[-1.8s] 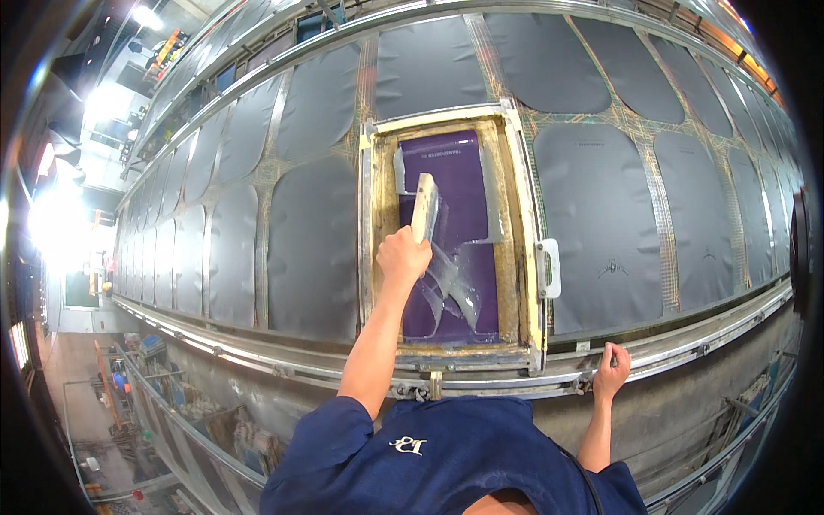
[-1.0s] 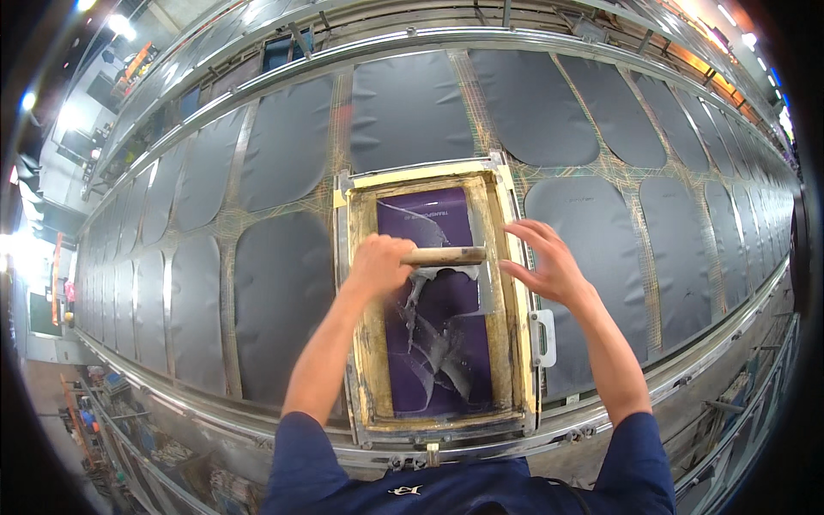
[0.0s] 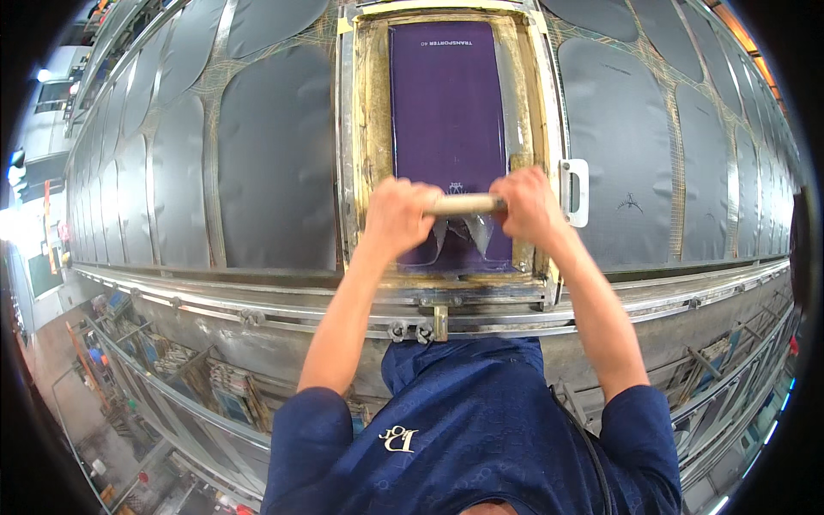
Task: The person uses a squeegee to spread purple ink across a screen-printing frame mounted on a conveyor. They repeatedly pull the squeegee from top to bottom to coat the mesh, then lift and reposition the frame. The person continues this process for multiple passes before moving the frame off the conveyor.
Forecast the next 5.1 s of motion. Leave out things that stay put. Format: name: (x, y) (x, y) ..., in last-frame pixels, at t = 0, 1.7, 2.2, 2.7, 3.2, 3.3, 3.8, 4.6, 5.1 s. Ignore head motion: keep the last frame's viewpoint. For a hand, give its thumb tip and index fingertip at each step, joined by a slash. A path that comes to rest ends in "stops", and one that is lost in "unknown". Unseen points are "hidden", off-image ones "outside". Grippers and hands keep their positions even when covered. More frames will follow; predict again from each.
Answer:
wooden-handled squeegee: (458, 205) (469, 243) (441, 239) (290, 275) (285, 213) (281, 168) (284, 44) (289, 234) (282, 77)
screen-printing frame with purple mesh: (448, 144) (454, 145) (432, 135) (290, 154) (304, 152) stops
left hand: (432, 213)/(438, 197) (435, 251)/(448, 229) (399, 253)/(409, 240) (269, 283)/(267, 273) (257, 219)/(264, 208) (252, 175)/(258, 168) (266, 63)/(259, 57) (271, 239)/(267, 233) (264, 93)/(262, 83)
right hand: (503, 209)/(498, 196) (536, 183)/(543, 165) (565, 133)/(563, 144) (395, 137)/(403, 144) (397, 151)/(408, 156) (397, 148)/(409, 153) (301, 52)/(310, 38) (318, 235)/(314, 228) (304, 81)/(311, 71)

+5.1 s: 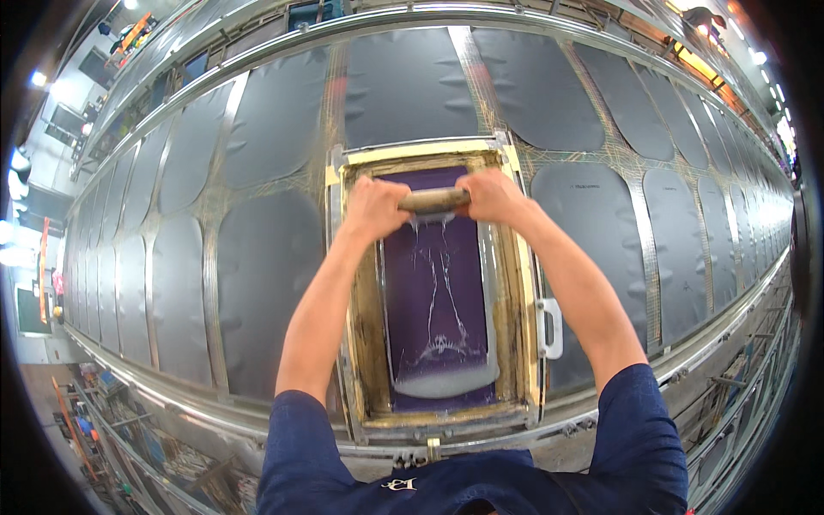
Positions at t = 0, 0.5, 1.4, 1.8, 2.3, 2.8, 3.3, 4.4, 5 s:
wooden-handled squeegee: (431, 201) (425, 168) (456, 382) (404, 390) (285, 412) (276, 344) (262, 197) (279, 340) (271, 181)
screen-printing frame with purple mesh: (435, 286) (435, 286) (438, 280) (391, 288) (276, 301) (289, 296) stops
left hand: (406, 215)/(404, 202) (404, 181)/(396, 170) (422, 389)/(426, 380) (368, 396)/(374, 386) (264, 416)/(264, 410) (249, 345)/(254, 339) (247, 214)/(242, 203) (257, 345)/(256, 337) (256, 200)/(253, 188)
right hand: (460, 210)/(465, 199) (453, 177)/(455, 166) (547, 277)/(554, 273) (517, 277)/(522, 278) (366, 300)/(375, 302) (370, 308)/(381, 310) (277, 206)/(287, 186) (306, 347)/(307, 338) (293, 191)/(302, 178)

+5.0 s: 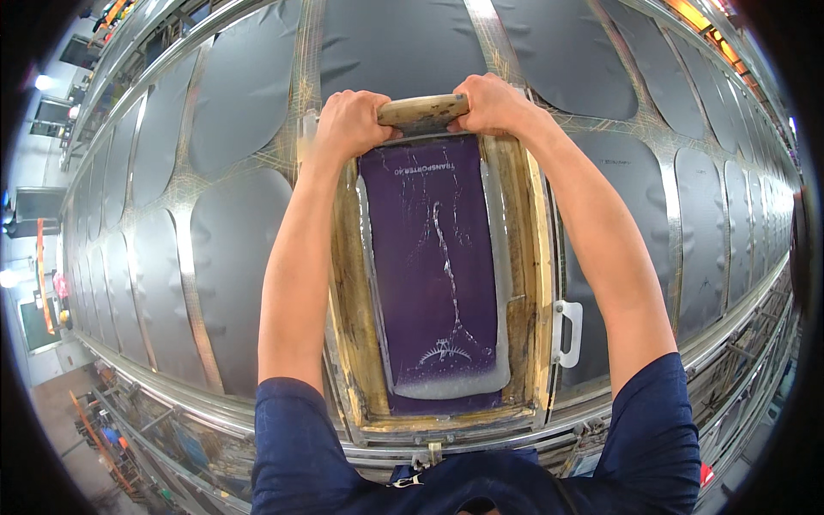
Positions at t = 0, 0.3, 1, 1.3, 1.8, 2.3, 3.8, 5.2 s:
wooden-handled squeegee: (421, 112) (438, 196) (465, 383) (453, 399) (279, 388) (281, 390) (277, 383) (275, 381)
screen-printing frame with purple mesh: (435, 264) (435, 264) (436, 276) (428, 293) (250, 308) (250, 309) (218, 334) (218, 334)
left hand: (398, 136)/(387, 120) (412, 216)/(401, 204) (423, 392)/(430, 383) (411, 407)/(419, 399) (258, 391)/(256, 385) (259, 392)/(258, 387) (252, 382)/(255, 378) (256, 381)/(255, 374)
right hand: (457, 129)/(463, 113) (472, 208)/(480, 192) (577, 263)/(580, 266) (583, 268)/(581, 282) (364, 287)/(377, 293) (365, 298)/(378, 302) (305, 391)/(302, 379) (291, 395)/(296, 374)

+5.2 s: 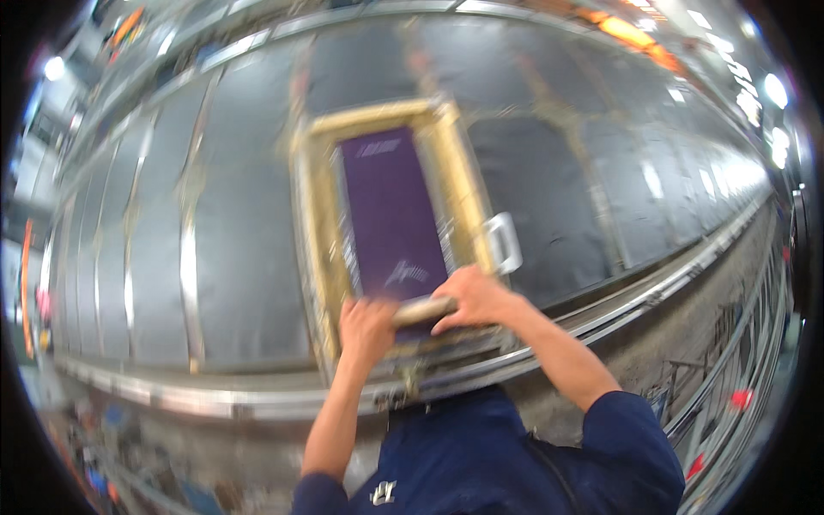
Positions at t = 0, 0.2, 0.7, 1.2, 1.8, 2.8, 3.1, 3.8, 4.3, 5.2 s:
wooden-handled squeegee: (417, 312) (402, 319) (394, 319) (298, 353) (280, 296) (274, 255) (292, 349) (267, 166) (281, 289) (265, 352)
screen-printing frame with purple mesh: (394, 232) (394, 232) (373, 249) (270, 286) (277, 273) (291, 271) (291, 271) (291, 271) (291, 271) (261, 269)
left hand: (389, 323)/(394, 310) (379, 333)/(376, 322) (366, 330)/(367, 320) (283, 373)/(273, 362) (255, 304)/(257, 297) (258, 266)/(254, 259) (267, 353)/(271, 349) (254, 183)/(250, 174) (262, 298)/(258, 299) (246, 364)/(244, 354)
right hand: (439, 320)/(440, 298) (469, 211)/(478, 209) (466, 217)/(470, 223) (370, 244)/(378, 250) (353, 250)/(363, 248) (294, 258)/(297, 249) (313, 349)/(311, 339) (284, 170)/(291, 158) (303, 292)/(302, 283) (333, 242)/(343, 250)

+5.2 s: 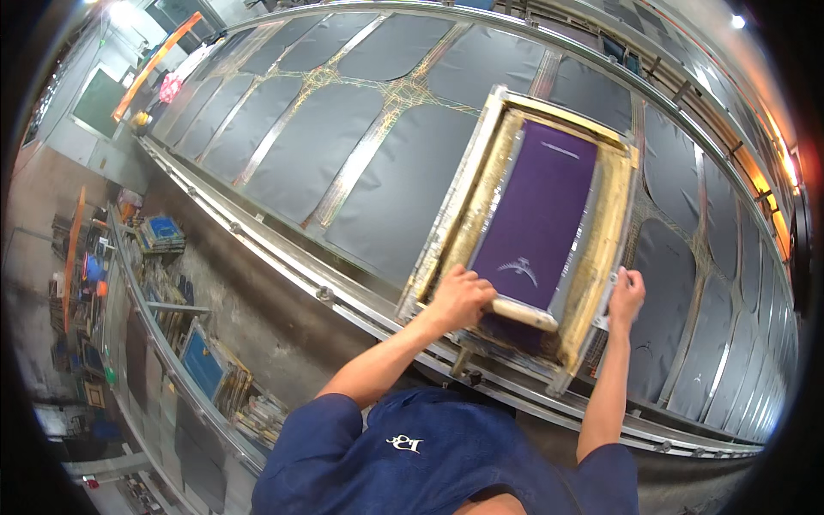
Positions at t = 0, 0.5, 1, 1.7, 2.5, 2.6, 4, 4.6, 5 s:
wooden-handled squeegee: (515, 312) (376, 279) (407, 212) (469, 111) (436, 168) (447, 155) (398, 255) (302, 215) (265, 216)
screen-printing frame with purple mesh: (532, 232) (426, 186) (429, 191) (427, 192) (427, 192) (427, 192) (434, 194) (344, 154) (323, 151)
left hand: (476, 306)/(487, 298) (346, 269)/(356, 266) (379, 202)/(388, 198) (447, 114)/(448, 104) (406, 172)/(406, 170) (417, 158)/(416, 156) (373, 246)/(373, 244) (283, 208)/(288, 205) (252, 210)/(257, 206)
right hand: (622, 270)/(620, 281) (515, 221)/(516, 231) (506, 234)/(510, 241) (480, 127)/(492, 123) (451, 197)/(459, 189) (459, 182)/(468, 173) (522, 224)/(528, 233) (417, 176)/(421, 185) (381, 164)/(386, 172)

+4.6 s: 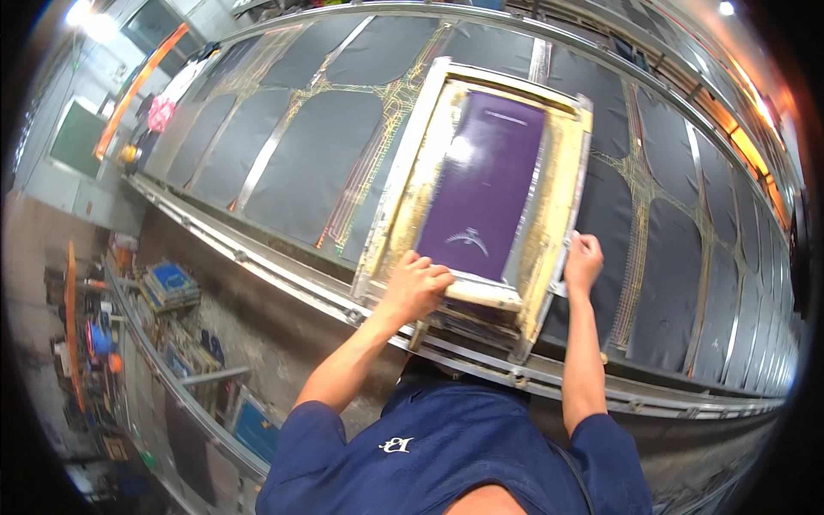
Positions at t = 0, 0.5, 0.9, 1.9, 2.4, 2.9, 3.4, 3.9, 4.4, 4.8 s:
wooden-handled squeegee: (472, 294) (401, 294) (452, 175) (438, 226) (467, 148) (480, 105) (428, 257) (424, 263) (321, 219) (281, 236)
screen-printing frame with purple mesh: (479, 203) (441, 196) (446, 202) (446, 202) (446, 202) (446, 202) (446, 202) (444, 198) (355, 166) (331, 161)
left hand: (438, 285)/(449, 282) (373, 285)/(382, 281) (420, 163)/(431, 162) (409, 218)/(415, 215) (440, 150)/(441, 142) (459, 114)/(459, 103) (399, 242)/(405, 240) (396, 258)/(396, 257) (300, 222)/(305, 213) (265, 235)/(270, 226)
right hand: (578, 234)/(578, 242) (535, 220)/(539, 228) (521, 189)/(529, 192) (464, 238)/(464, 229) (481, 162)/(489, 154) (492, 124)/(498, 117) (455, 267)/(453, 254) (546, 227)/(546, 240) (432, 184)/(431, 195) (400, 174)/(408, 182)

